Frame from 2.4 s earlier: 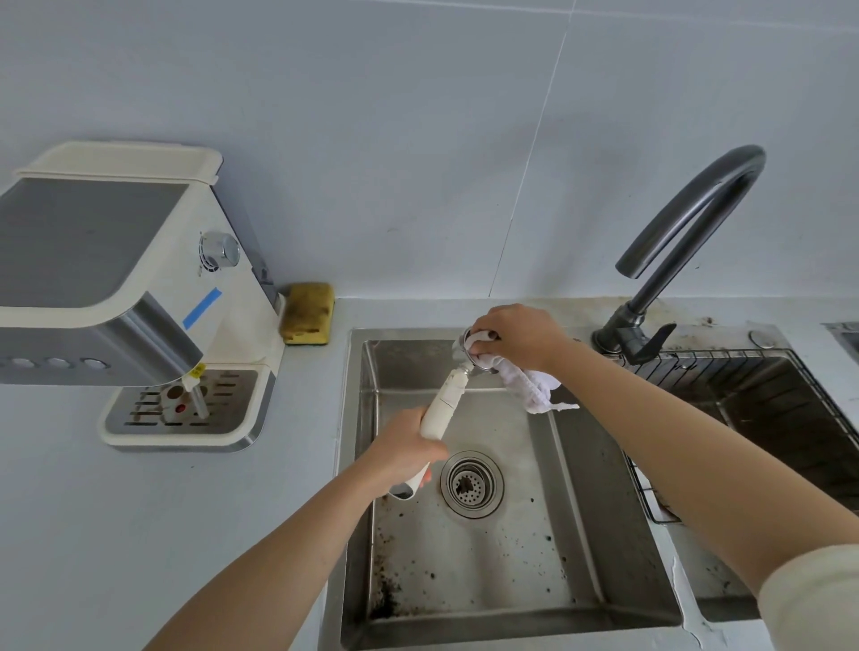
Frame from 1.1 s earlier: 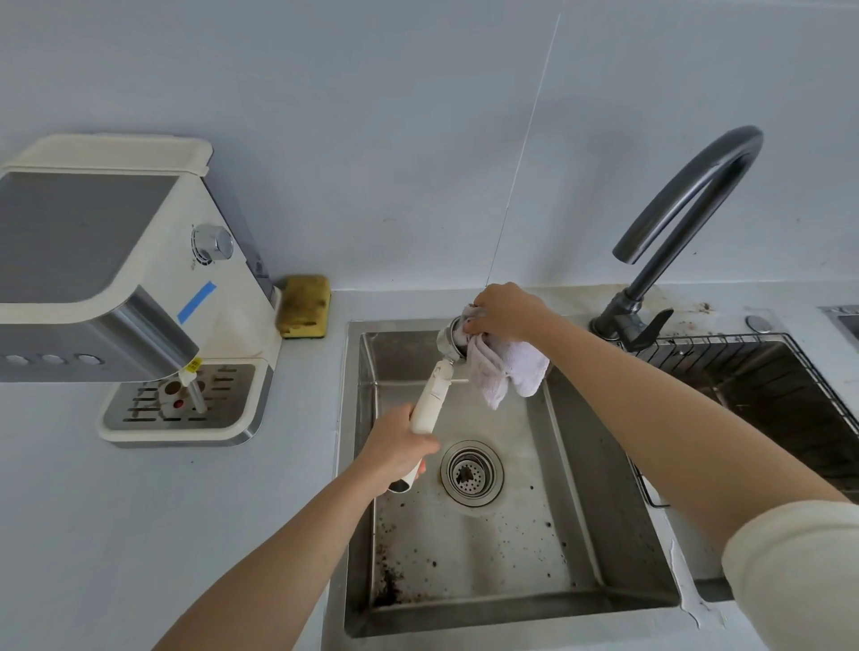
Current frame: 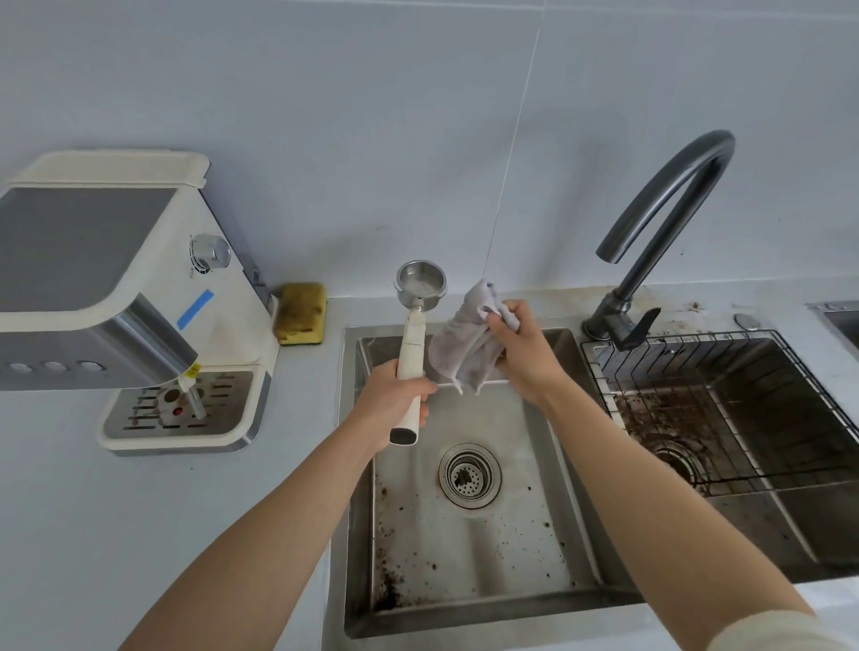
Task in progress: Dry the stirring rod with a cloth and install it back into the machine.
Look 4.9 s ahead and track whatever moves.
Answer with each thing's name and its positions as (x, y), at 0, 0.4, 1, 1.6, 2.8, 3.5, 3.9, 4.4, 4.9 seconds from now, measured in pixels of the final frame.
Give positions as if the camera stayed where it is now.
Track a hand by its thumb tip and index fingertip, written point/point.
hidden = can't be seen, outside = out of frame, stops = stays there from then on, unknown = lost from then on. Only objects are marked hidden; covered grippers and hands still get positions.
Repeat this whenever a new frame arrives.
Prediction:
cream-handled portafilter: (412, 346) (432, 346) (444, 336) (465, 355) (448, 349) (445, 357) (442, 359) (412, 348) (398, 360)
pale lilac cloth: (467, 342) (459, 331) (480, 320) (456, 348) (446, 376) (439, 416) (445, 434) (466, 442) (516, 367)
left hand: (434, 389)/(424, 379) (452, 395)/(447, 379) (459, 378)/(456, 364) (472, 400)/(477, 382) (401, 344)/(409, 346) (473, 361)/(460, 374) (459, 361)/(448, 371) (425, 340)/(417, 345) (411, 356)/(407, 358)
right hand: (487, 312)/(491, 316) (480, 311)/(461, 325) (511, 310)/(479, 309) (454, 318)/(448, 325) (425, 362)/(418, 367) (425, 389)/(417, 396) (428, 411)/(422, 418) (462, 412)/(456, 424) (539, 338)/(526, 336)

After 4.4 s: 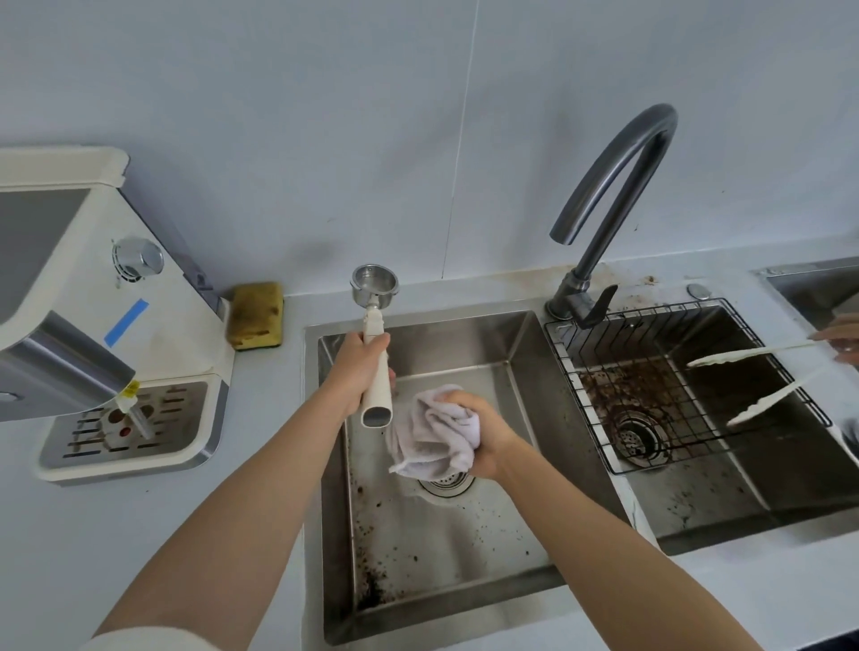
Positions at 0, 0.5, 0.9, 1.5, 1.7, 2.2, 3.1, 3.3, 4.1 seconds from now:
cream-handled portafilter: (374, 344) (360, 358) (334, 347) (322, 329) (325, 334) (353, 347) (270, 457) (192, 506) outside
pale lilac cloth: (435, 435) (481, 354) (439, 320) (392, 291) (393, 298) (409, 301) stops
left hand: (387, 334)/(380, 340) (372, 353)/(369, 355) (347, 343)/(346, 344) (333, 331)/(334, 330) (338, 334)/(338, 332) (364, 343)/(364, 342) (276, 443)/(289, 447) (203, 493)/(218, 493) outside/(14, 534)
right hand: (428, 406)/(423, 419) (501, 324)/(489, 323) (480, 286)/(439, 292) (393, 277)/(392, 272) (402, 273)/(408, 290) (418, 293)/(446, 282) (245, 567)/(258, 451) (146, 636)/(188, 488) outside

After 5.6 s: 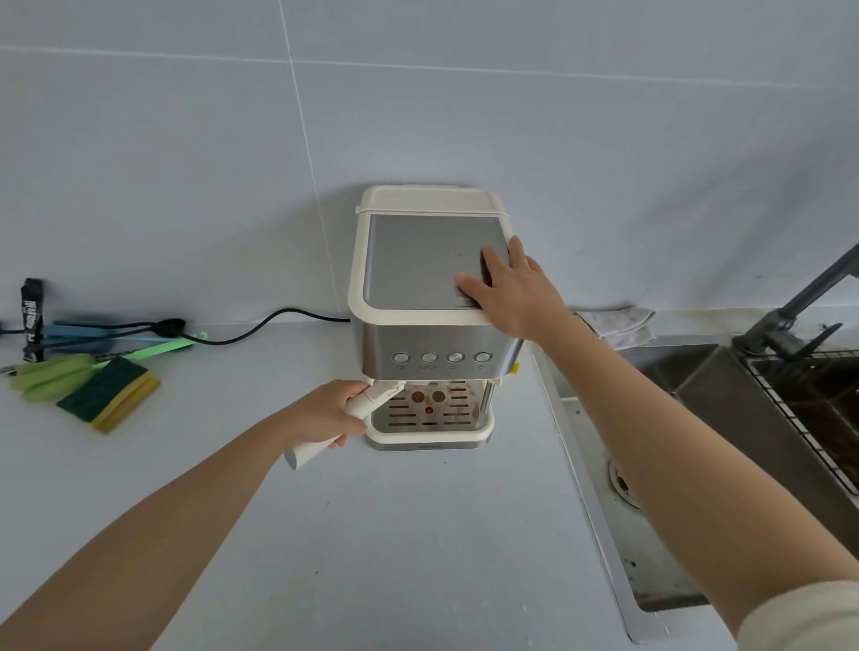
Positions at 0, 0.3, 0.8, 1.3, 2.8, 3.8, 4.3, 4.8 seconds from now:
cream-handled portafilter: (368, 401) (362, 399) (356, 379) (353, 374) (386, 399) (427, 410) (427, 410) (426, 419)
left hand: (359, 428)/(374, 409) (353, 422)/(375, 405) (352, 403)/(356, 391) (348, 395)/(352, 384) (389, 428)/(394, 410) (437, 430)/(436, 414) (439, 428)/(435, 412) (415, 407)/(421, 406)
right hand: (458, 276)/(478, 268) (459, 275)/(478, 263) (457, 275)/(479, 260) (458, 278)/(477, 265) (457, 273)/(481, 252) (459, 272)/(484, 261) (456, 273)/(482, 266) (534, 280)/(529, 269)

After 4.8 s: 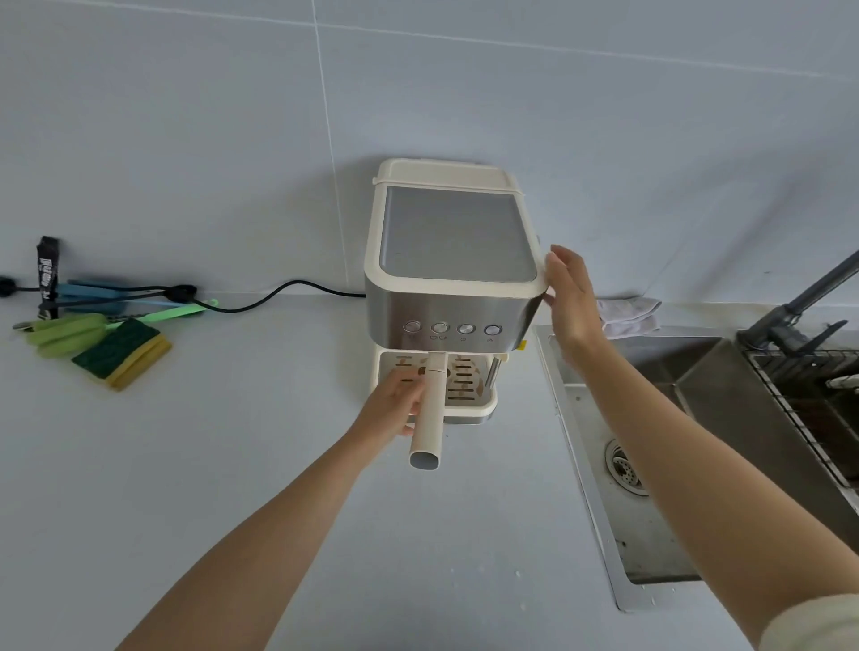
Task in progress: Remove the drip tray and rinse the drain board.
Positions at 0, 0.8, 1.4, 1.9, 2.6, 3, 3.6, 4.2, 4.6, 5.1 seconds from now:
cream drip tray: (435, 387) (438, 389) (435, 390) (439, 402) (472, 495) (511, 547) (519, 560) (518, 560) (515, 560) (512, 550)
slotted metal drain grate: (435, 380) (438, 383) (436, 385) (439, 397) (473, 492) (513, 544) (522, 557) stops
left hand: (423, 378)/(429, 378) (415, 420)/(389, 369) (414, 418)/(390, 367) (419, 436)/(390, 377) (450, 549)/(424, 466) (497, 614)/(456, 514) (507, 627)/(463, 528) (517, 610)/(502, 532) (514, 609)/(502, 538) (513, 610)/(500, 543)
right hand: (547, 257)/(543, 247) (459, 428)/(481, 373) (458, 421)/(478, 374) (466, 445)/(491, 383) (501, 548)/(522, 475) (545, 605)/(564, 514) (558, 620)/(571, 525) (545, 608)/(525, 530) stops

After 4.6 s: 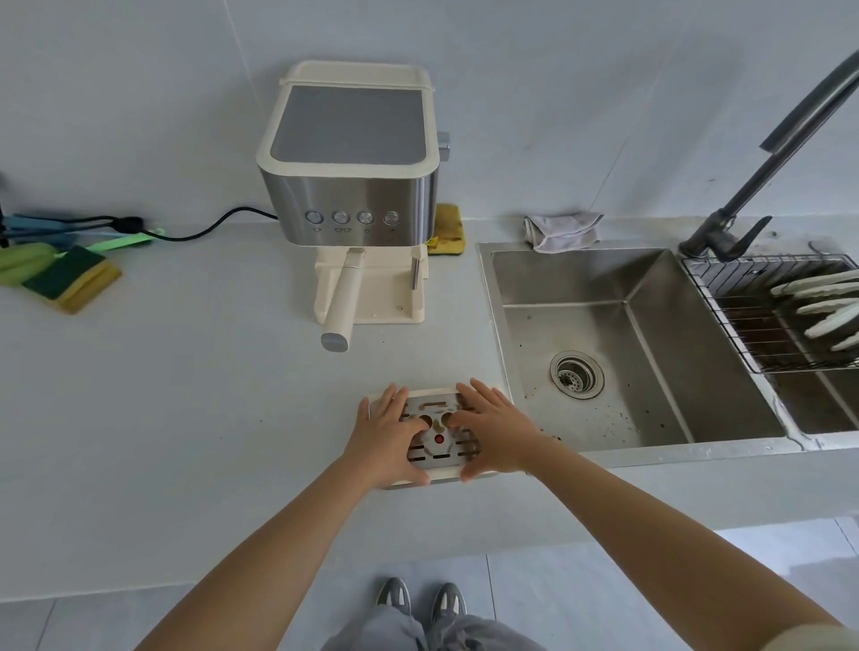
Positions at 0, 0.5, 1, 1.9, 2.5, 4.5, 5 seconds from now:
cream drip tray: (435, 436) (428, 417) stops
slotted metal drain grate: (436, 432) (437, 430) (439, 426) (561, 345) (639, 296) (626, 267) (632, 263)
dark faucet lever: (752, 234) (752, 234) (752, 234) (752, 234) (752, 234) (769, 226) (782, 219)
left hand: (430, 473)/(426, 422) (429, 474)/(423, 425) (429, 466)/(423, 422) (500, 304)/(485, 308) (599, 291)/(614, 286) (578, 266)/(590, 262) (585, 262)/(598, 257)
right hand: (455, 472)/(441, 417) (455, 471)/(442, 417) (457, 462)/(443, 410) (576, 383)/(578, 345) (666, 325)/(653, 295) (743, 234)/(745, 227) (694, 247)/(669, 257)

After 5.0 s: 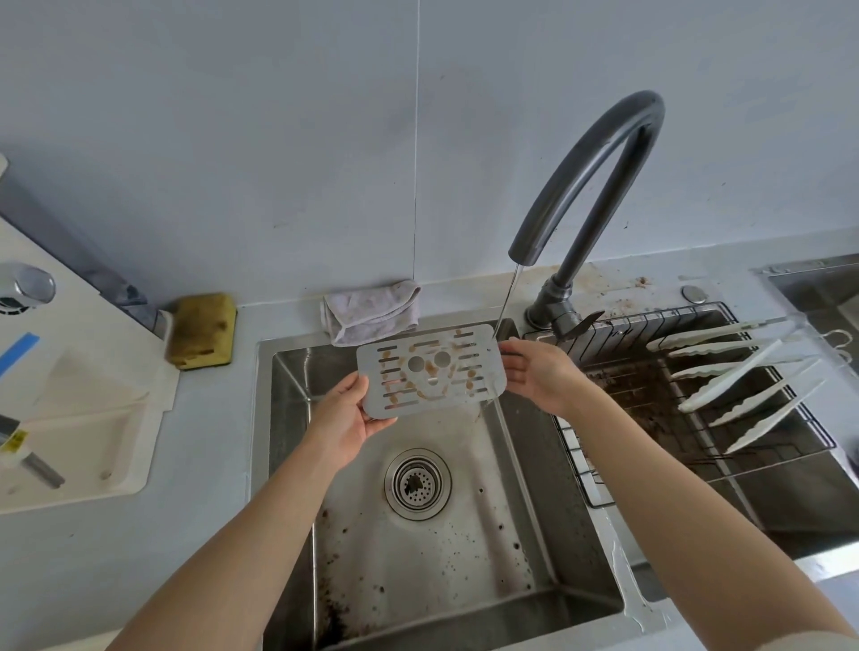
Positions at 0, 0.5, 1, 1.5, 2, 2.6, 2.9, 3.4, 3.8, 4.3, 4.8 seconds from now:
slotted metal drain grate: (431, 370) (440, 360) (442, 332) (465, 338) (460, 379) (489, 375) (510, 365) (532, 366) (533, 341) (542, 327) (534, 309)
left hand: (366, 378)/(381, 370) (375, 369)/(391, 360) (375, 341)/(390, 332) (398, 344)/(415, 337) (394, 383)/(410, 377) (415, 386)/(433, 384) (435, 377)/(452, 374) (454, 383)/(472, 380) (453, 352)/(468, 344) (463, 339)/(477, 330) (455, 316)/(463, 306)
right hand: (508, 343)/(487, 350) (502, 337)/(481, 337) (507, 309)/(488, 305) (528, 311)/(512, 310) (524, 360)/(503, 359) (553, 352)/(533, 352) (577, 340)/(559, 338) (597, 334)/(580, 332) (608, 316)/(589, 312) (624, 303)/(606, 297) (618, 291)/(598, 284)

